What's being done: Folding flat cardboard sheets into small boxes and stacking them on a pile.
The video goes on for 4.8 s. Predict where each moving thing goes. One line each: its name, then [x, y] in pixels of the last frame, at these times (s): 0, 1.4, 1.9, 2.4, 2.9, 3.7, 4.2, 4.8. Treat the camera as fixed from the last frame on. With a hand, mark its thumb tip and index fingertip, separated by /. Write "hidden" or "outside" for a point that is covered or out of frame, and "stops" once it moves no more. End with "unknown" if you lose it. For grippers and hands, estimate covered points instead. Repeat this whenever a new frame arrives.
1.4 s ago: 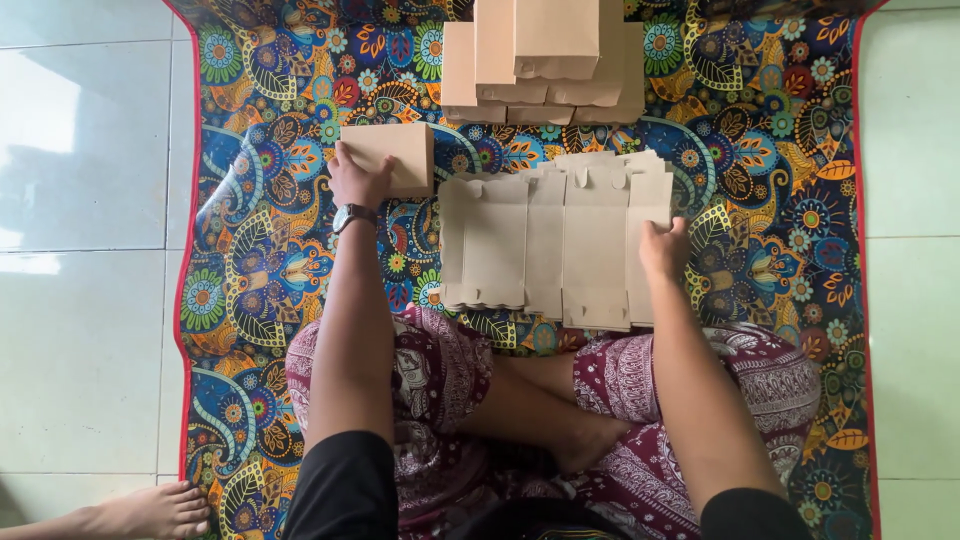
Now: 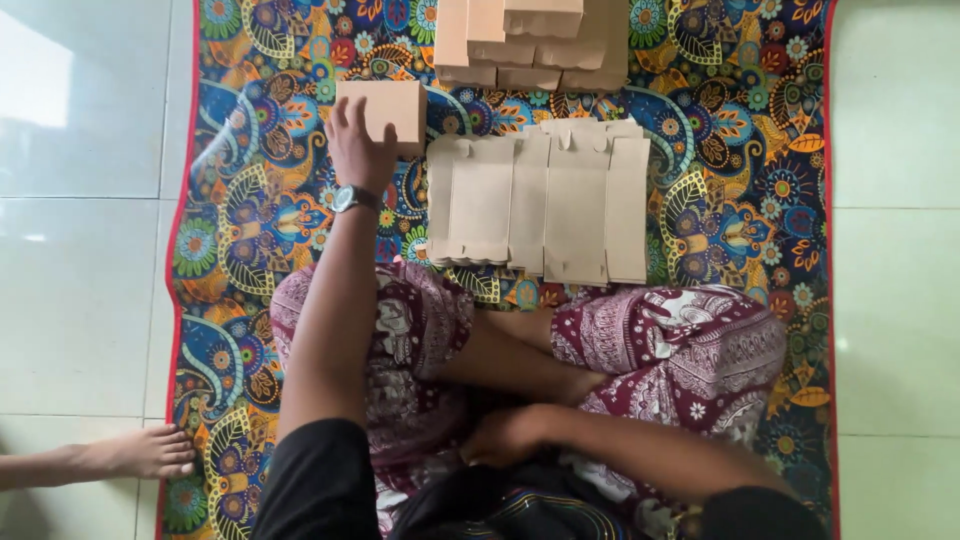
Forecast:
left hand: [389, 128]/[363, 100] [460, 219]/[463, 197] [475, 214]/[462, 201] [459, 202]/[460, 206] [461, 195]/[465, 177] [454, 203]/[464, 209] [460, 196]/[468, 188] [455, 197]/[455, 186]
right hand: [478, 464]/[478, 465] [628, 230]/[641, 221] [643, 226]/[652, 211] [638, 227]/[646, 221] [652, 208]/[656, 196] [589, 259]/[582, 259] [571, 255]/[577, 245] [596, 254]/[589, 255]

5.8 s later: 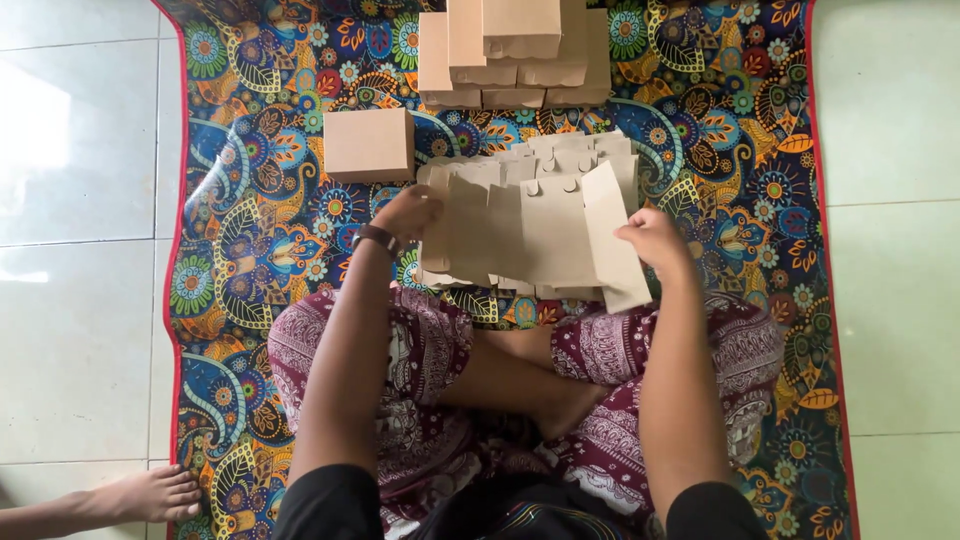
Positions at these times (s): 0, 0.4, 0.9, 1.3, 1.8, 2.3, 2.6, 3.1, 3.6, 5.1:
die-cut cardboard box sheet: [528, 237] [530, 211] [519, 218] [515, 215] [509, 186] [515, 222] [506, 224] [508, 221] [504, 221] [527, 222]
left hand: [437, 205]/[442, 198] [443, 205]/[439, 183] [448, 214]/[436, 194] [443, 208]/[439, 190] [441, 194]/[436, 176] [469, 221]/[467, 206] [469, 225]/[468, 207] [471, 210]/[472, 210] [465, 202]/[468, 199] [548, 213]/[523, 183]
right hand: [621, 233]/[625, 232] [620, 214]/[631, 212] [563, 246]/[558, 220] [570, 219]/[583, 202] [577, 195]/[591, 180] [572, 216]/[575, 196] [515, 230]/[520, 202] [479, 258]/[499, 220] [512, 256]/[508, 206] [564, 241]/[570, 222]

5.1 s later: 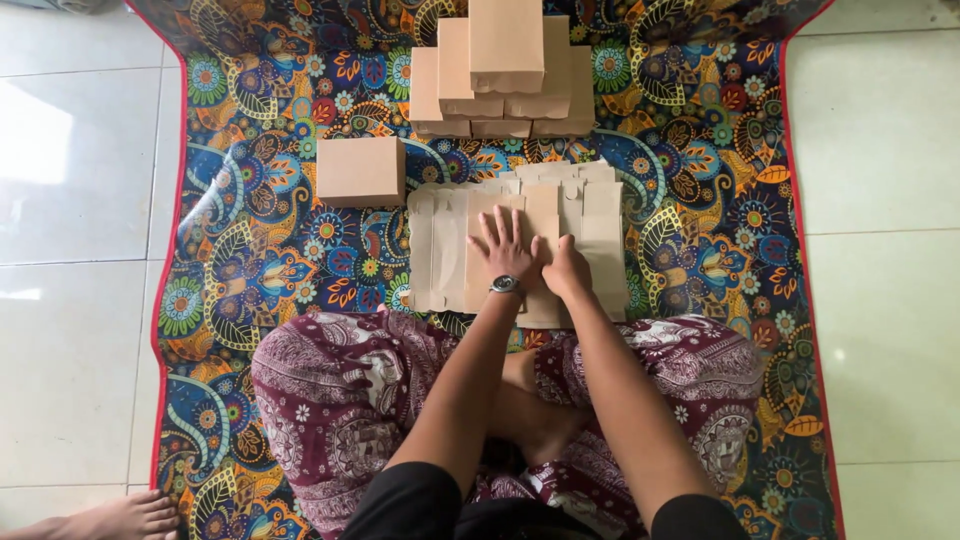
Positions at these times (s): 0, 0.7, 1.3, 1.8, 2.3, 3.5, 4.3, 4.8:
die-cut cardboard box sheet: [518, 249] [515, 246] [500, 223] [502, 223] [508, 232] [500, 220] [499, 221] [505, 227]
left hand: [538, 240]/[514, 212] [480, 217]/[470, 201] [493, 191]/[507, 155] [441, 267]/[429, 266] [469, 253]/[470, 249] [522, 305]/[525, 250] [521, 304]/[519, 256] [482, 250]/[490, 232]
right hand: [553, 266]/[558, 249] [554, 256]/[550, 240] [549, 305]/[576, 296] [554, 284]/[579, 269] [546, 262]/[548, 249] [547, 294]/[530, 267] [558, 327]/[540, 310] [510, 304]/[521, 274]

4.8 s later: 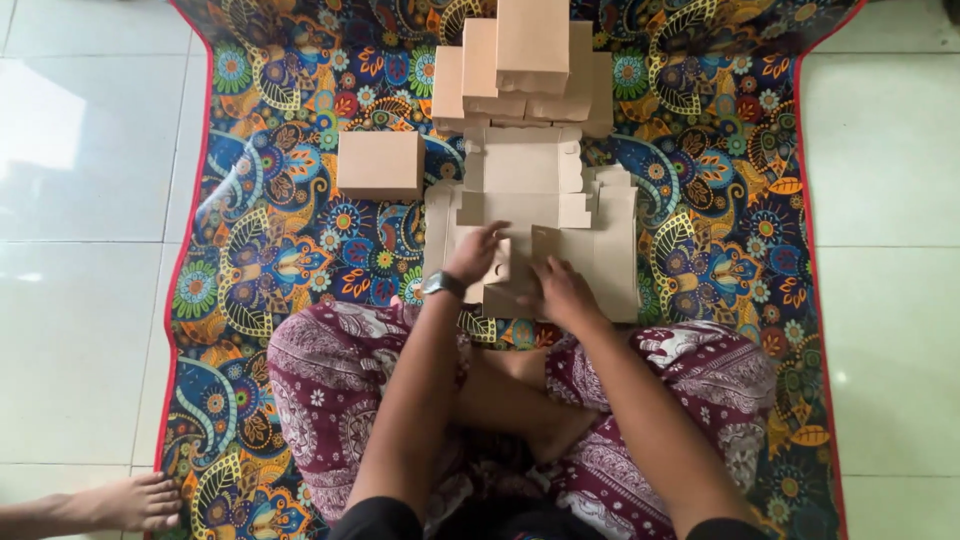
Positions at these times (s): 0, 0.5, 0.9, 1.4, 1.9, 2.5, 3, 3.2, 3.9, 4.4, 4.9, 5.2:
die-cut cardboard box sheet: [521, 220] [517, 224] [519, 223] [519, 225] [518, 249] [513, 264] [509, 265] [510, 263] [519, 260] [524, 295] [523, 306] [518, 309]
left hand: [496, 243]/[504, 225] [490, 303]/[489, 248] [492, 294]/[489, 256] [513, 327]/[497, 302] [502, 282]/[487, 299] [473, 241]/[472, 245] [471, 260]/[479, 246] [470, 263]/[475, 244] [482, 261]/[476, 252] [480, 280]/[477, 277] [460, 261]/[467, 250] [479, 269]/[483, 249]
right hand: [524, 298]/[535, 268] [513, 311]/[510, 264] [505, 313]/[506, 278] [517, 309]/[507, 280] [565, 312]/[538, 291] [580, 268]/[568, 254] [540, 275]/[537, 259] [541, 276]/[544, 250] [545, 273]/[553, 259] [567, 288]/[560, 288] [590, 270]/[584, 254] [558, 272]/[548, 254]

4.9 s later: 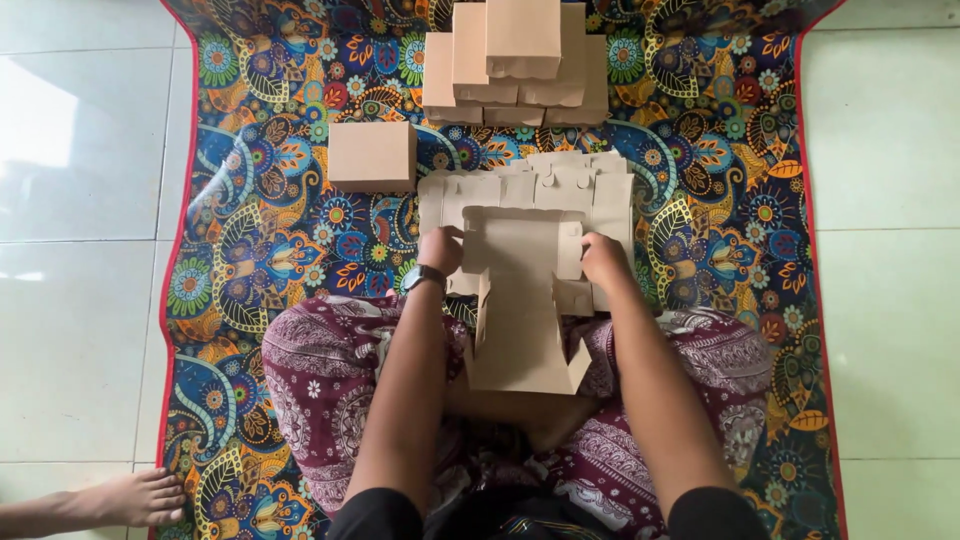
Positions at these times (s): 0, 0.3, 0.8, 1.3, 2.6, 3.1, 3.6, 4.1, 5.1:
die-cut cardboard box sheet: [522, 294] [516, 297] [516, 300] [517, 300] [521, 293] [521, 290] [528, 231] [526, 226] [538, 219]
left hand: [459, 250]/[466, 239] [478, 258]/[482, 237] [480, 263]/[482, 229] [478, 261]/[480, 245] [497, 265]/[493, 220] [495, 248]/[490, 222] [502, 236]/[474, 218] [470, 259]/[471, 248] [494, 272]/[485, 248]
right hand: [589, 258]/[583, 242] [556, 260]/[546, 241] [549, 275]/[537, 249] [555, 271]/[550, 255] [557, 269]/[552, 228] [554, 256]/[559, 220] [559, 231]/[559, 213] [477, 321]/[487, 305] [507, 273]/[505, 275]

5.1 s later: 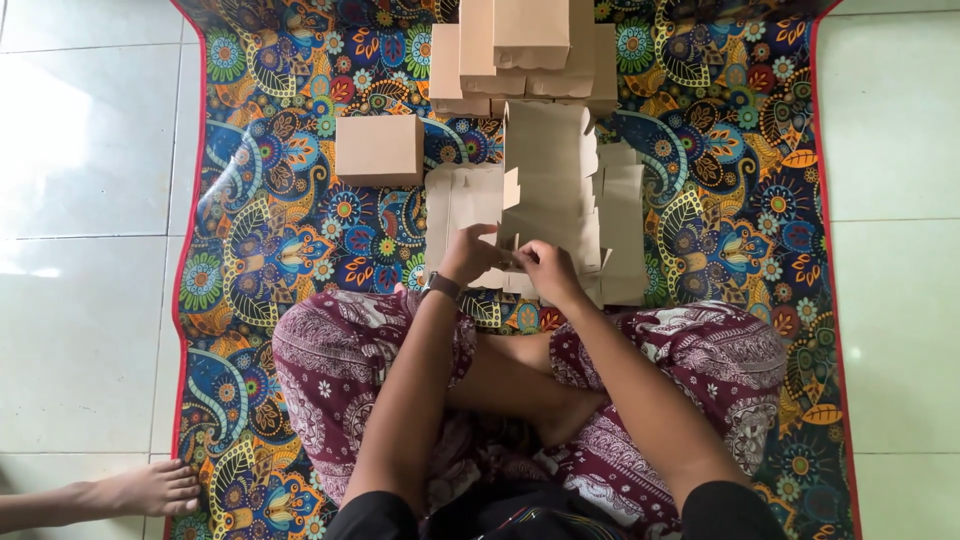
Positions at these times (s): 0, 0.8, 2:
die-cut cardboard box sheet: [549, 201] [547, 199] [526, 190]
left hand: [504, 255]/[494, 230] [512, 256]/[499, 234] [569, 268]/[547, 254]
right hand: [518, 256]/[515, 258] [514, 258]/[510, 245] [562, 251]/[571, 242]

